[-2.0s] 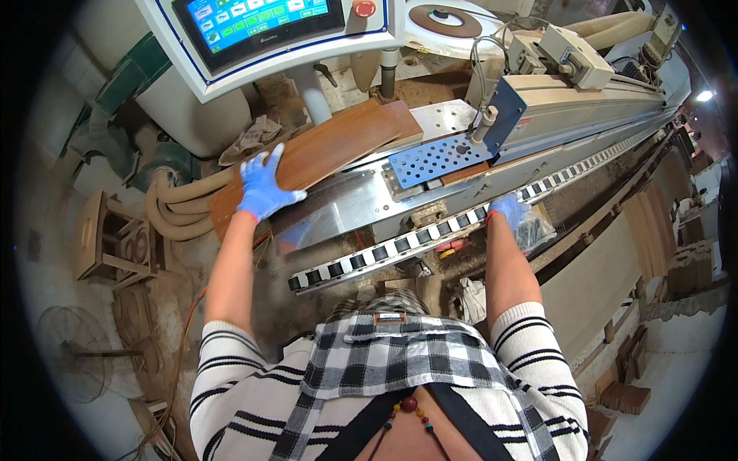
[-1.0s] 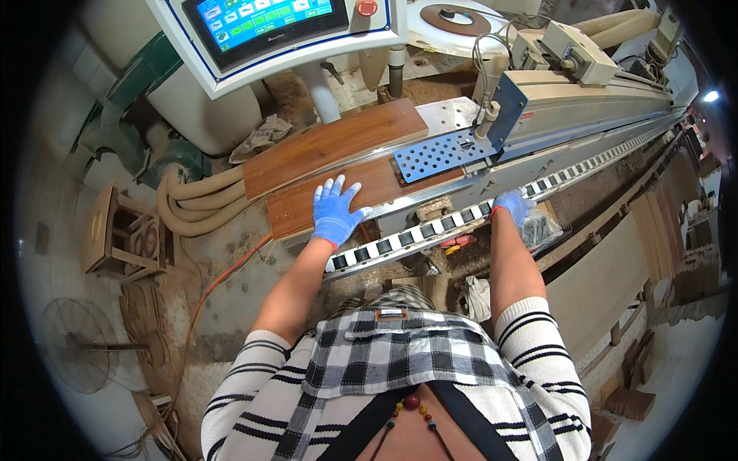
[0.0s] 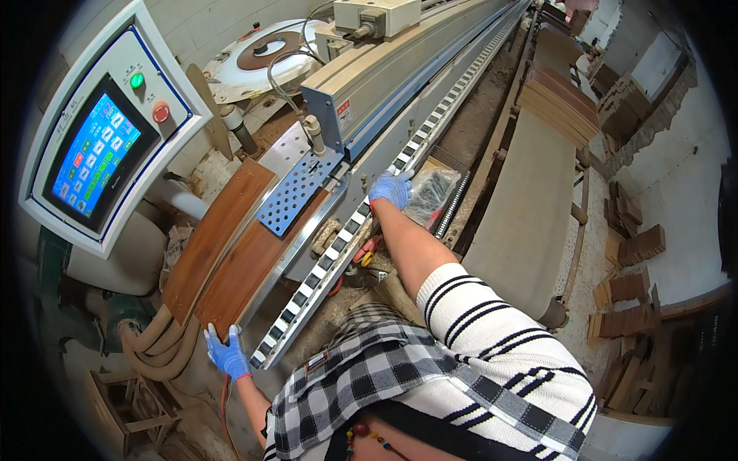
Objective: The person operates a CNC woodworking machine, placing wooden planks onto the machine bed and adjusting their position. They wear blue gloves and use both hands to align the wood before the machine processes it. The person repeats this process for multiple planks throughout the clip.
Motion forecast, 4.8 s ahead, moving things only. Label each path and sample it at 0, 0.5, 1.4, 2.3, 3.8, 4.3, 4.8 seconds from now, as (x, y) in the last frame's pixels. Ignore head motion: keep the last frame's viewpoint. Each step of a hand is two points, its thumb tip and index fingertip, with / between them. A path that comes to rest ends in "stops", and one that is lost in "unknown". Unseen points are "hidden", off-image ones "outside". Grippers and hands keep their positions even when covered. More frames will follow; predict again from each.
brown wood-grain plank: (254, 256) (258, 261) (275, 243) (322, 197) hidden hidden hidden
brown wood-grain plank: (216, 234) (216, 234) (216, 234) (216, 231) (261, 256) stops
left hand: (230, 328)/(209, 324) (234, 329)/(210, 324) (247, 313)/(222, 309) (229, 261)/(196, 228) (271, 281)/(244, 264) (237, 330)/(214, 324) (237, 329)/(215, 324)

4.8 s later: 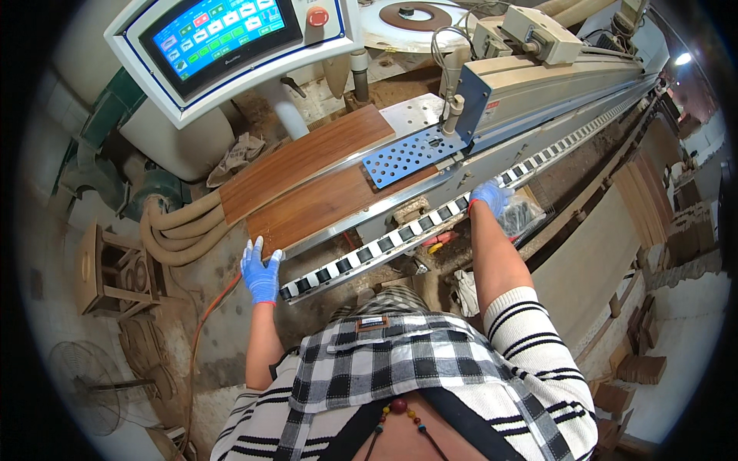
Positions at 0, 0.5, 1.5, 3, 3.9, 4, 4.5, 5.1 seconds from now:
brown wood-grain plank: (334, 202) (333, 201) (363, 188) (458, 159) hidden hidden hidden hidden
brown wood-grain plank: (304, 160) (304, 160) (304, 160) (301, 235) (335, 200) stops
left hand: (278, 253)/(258, 238) (278, 253)/(258, 238) (310, 237)/(288, 221) (295, 276)/(277, 226) (287, 255)/(258, 236) (287, 254)/(258, 238) (281, 252)/(250, 238) (279, 259)/(252, 248)

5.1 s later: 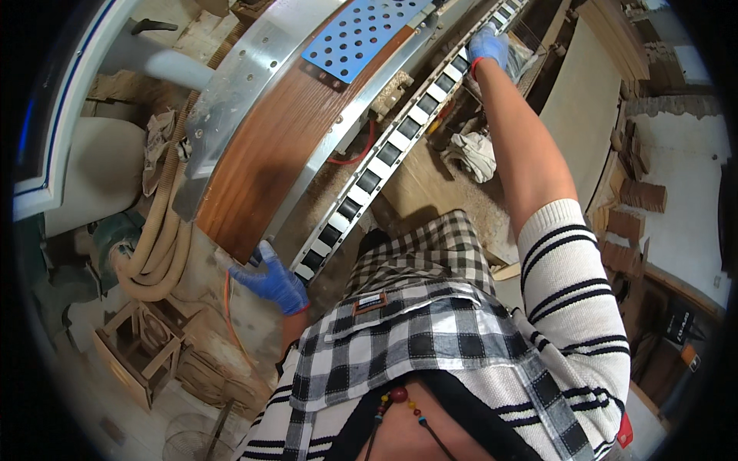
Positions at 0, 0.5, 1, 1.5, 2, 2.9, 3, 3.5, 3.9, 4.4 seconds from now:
brown wood-grain plank: (280, 133) (269, 130) (275, 90) (286, 79) (259, 109) (262, 135) (262, 133) (258, 147) (257, 160) (249, 128)
wooden stool with grey cushion: hidden (489, 251) (495, 300) (483, 302) (482, 279) (469, 257) (469, 262) hidden hidden hidden
left hand: (260, 242)/(224, 248) (238, 246)/(231, 242) (232, 261)/(230, 253) (262, 285)/(217, 257) (234, 281)/(221, 274) (237, 268)/(238, 272) (238, 270)/(241, 273) (249, 266)/(226, 271) (239, 256)/(200, 258) (224, 212)/(197, 209)
right hand: (489, 22)/(504, 35) (494, 38)/(485, 36) (473, 305)/(472, 296) (424, 308)/(424, 301) (424, 272)/(422, 267) (410, 274)/(406, 273) (415, 277)/(411, 276) (454, 265)/(452, 262) (479, 213)/(478, 213) (465, 199)/(462, 202)

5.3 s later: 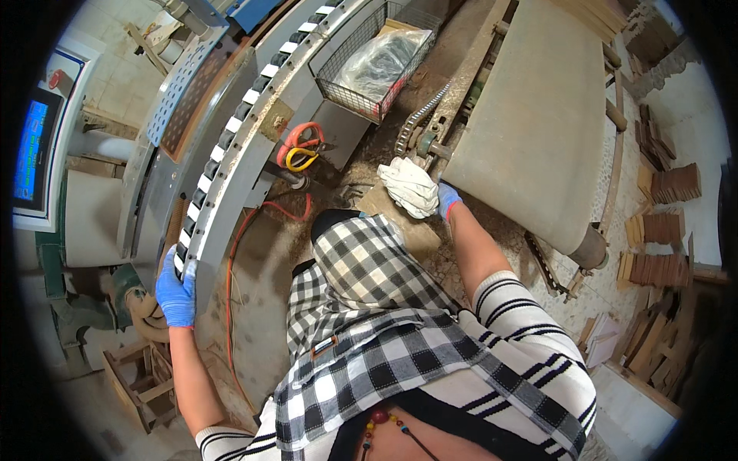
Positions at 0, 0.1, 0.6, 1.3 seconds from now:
left hand: (191, 266)/(172, 251) (192, 267)/(174, 254) (194, 271)/(173, 260) (200, 253)/(179, 243)
right hand: (428, 173)/(413, 179) (422, 172)/(403, 179) (394, 189)/(383, 182) (404, 193)/(412, 165)

